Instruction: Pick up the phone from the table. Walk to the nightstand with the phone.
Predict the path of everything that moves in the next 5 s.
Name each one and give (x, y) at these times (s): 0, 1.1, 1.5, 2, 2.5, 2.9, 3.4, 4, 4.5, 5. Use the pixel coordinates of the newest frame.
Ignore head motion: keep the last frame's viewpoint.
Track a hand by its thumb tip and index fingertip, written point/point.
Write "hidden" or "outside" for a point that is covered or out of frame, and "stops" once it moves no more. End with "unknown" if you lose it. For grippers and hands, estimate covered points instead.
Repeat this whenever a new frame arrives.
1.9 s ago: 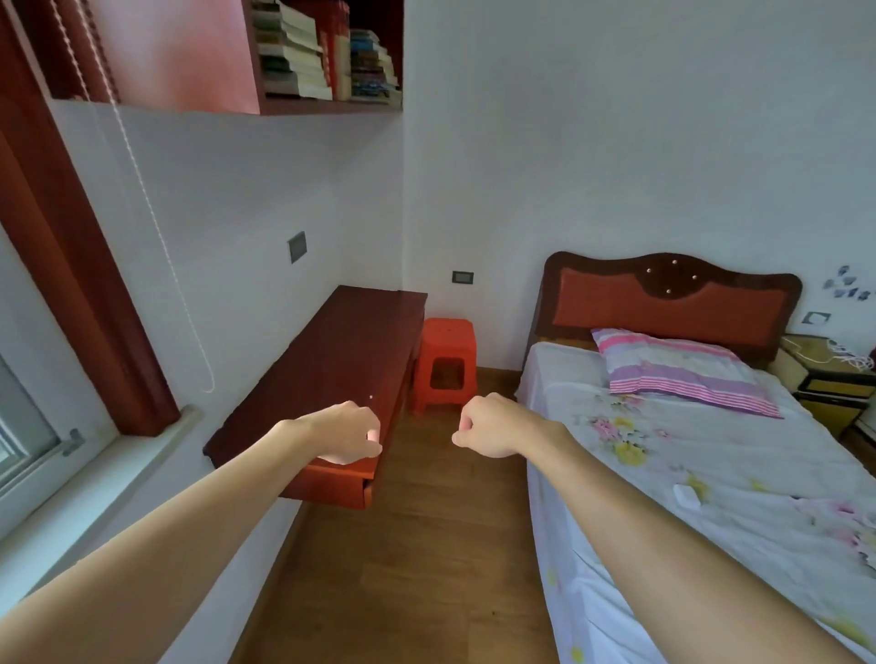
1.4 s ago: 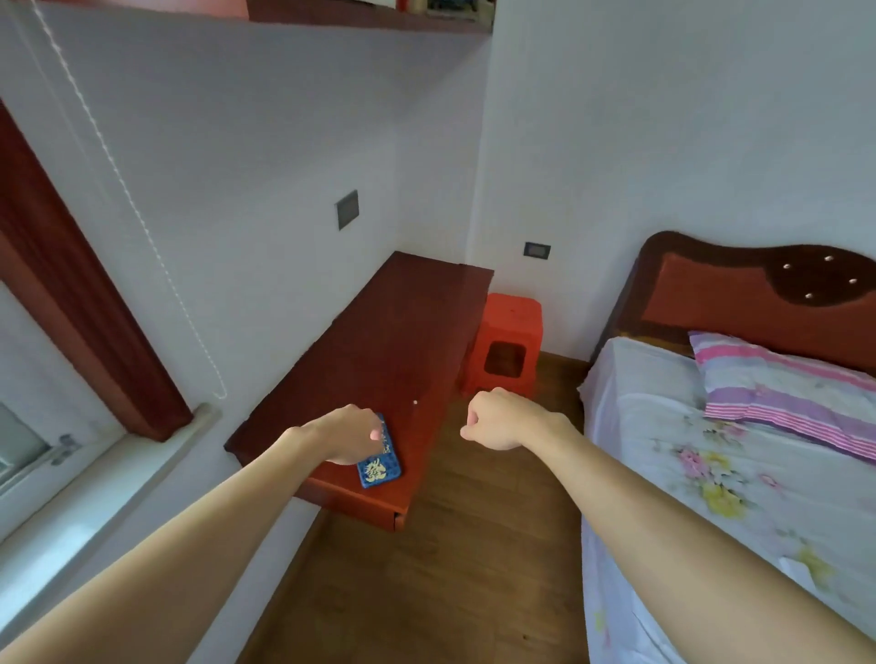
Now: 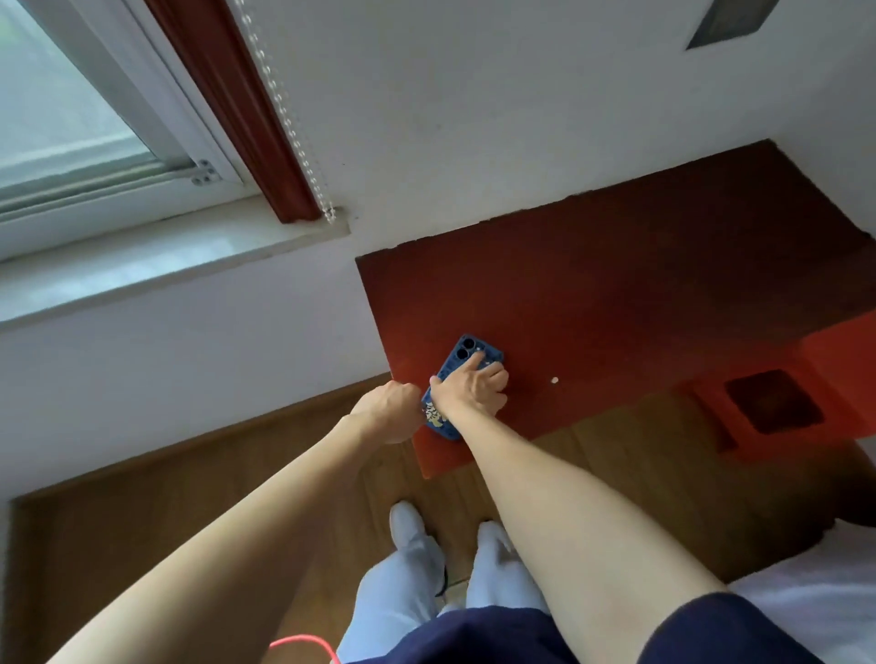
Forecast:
phone in blue case: (460, 376) (405, 412) (218, 530) outside outside hidden hidden hidden hidden hidden
left hand: (414, 406)/(410, 419) (351, 491)/(343, 504) (125, 644)/(103, 605) outside outside unknown
right hand: (435, 376)/(488, 353) (382, 444)/(421, 389) (164, 633)/(184, 512) outside outside unknown

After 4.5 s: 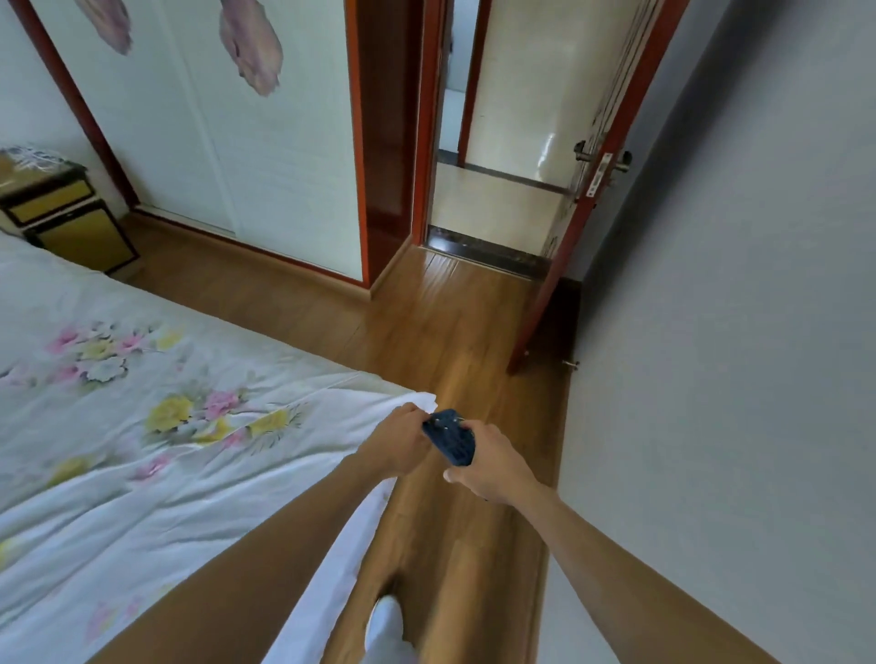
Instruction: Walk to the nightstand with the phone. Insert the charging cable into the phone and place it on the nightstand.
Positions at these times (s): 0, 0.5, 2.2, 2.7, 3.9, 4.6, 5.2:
phone in blue case: (450, 438) (453, 282) (263, 134) (175, 117) outside outside outside
left hand: (423, 429)/(425, 431) (431, 272)/(436, 281) (248, 134)/(247, 137) (155, 120)/(159, 118) outside outside outside
right hand: (441, 471)/(458, 423) (452, 302)/(462, 274) (281, 138)/(260, 125) (192, 123)/(171, 112) (1, 90)/outside outside outside

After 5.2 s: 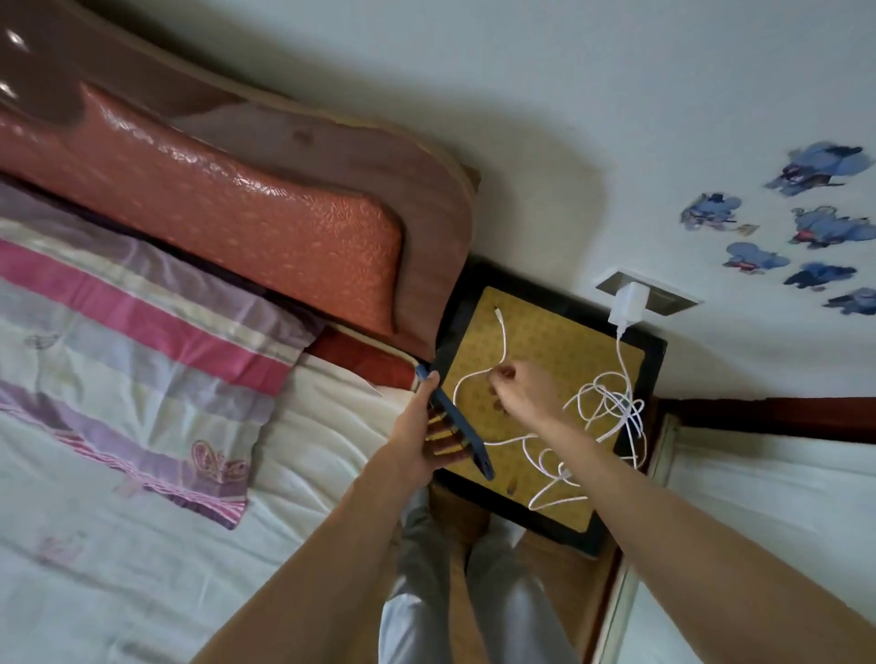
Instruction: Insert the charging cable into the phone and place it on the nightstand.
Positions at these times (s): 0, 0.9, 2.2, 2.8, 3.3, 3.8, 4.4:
phone in blue case: (456, 422) (428, 396) (602, 401) (613, 403) (589, 420) (541, 413) (510, 418)
white charging cable: (598, 415) (612, 424) (785, 510) (819, 507) outside (815, 557) (626, 451)
left hand: (447, 373)/(461, 405) (395, 353)/(437, 389) (527, 331)/(639, 345) (540, 305)/(661, 335) (525, 344)/(623, 356) (505, 347)/(563, 375) (482, 390)/(486, 410)
right hand: (489, 369)/(488, 379) (553, 399)/(545, 355) (827, 624)/outside (789, 611)/outside (761, 605)/(725, 626) (681, 568)/(661, 521) (485, 466)/(512, 463)

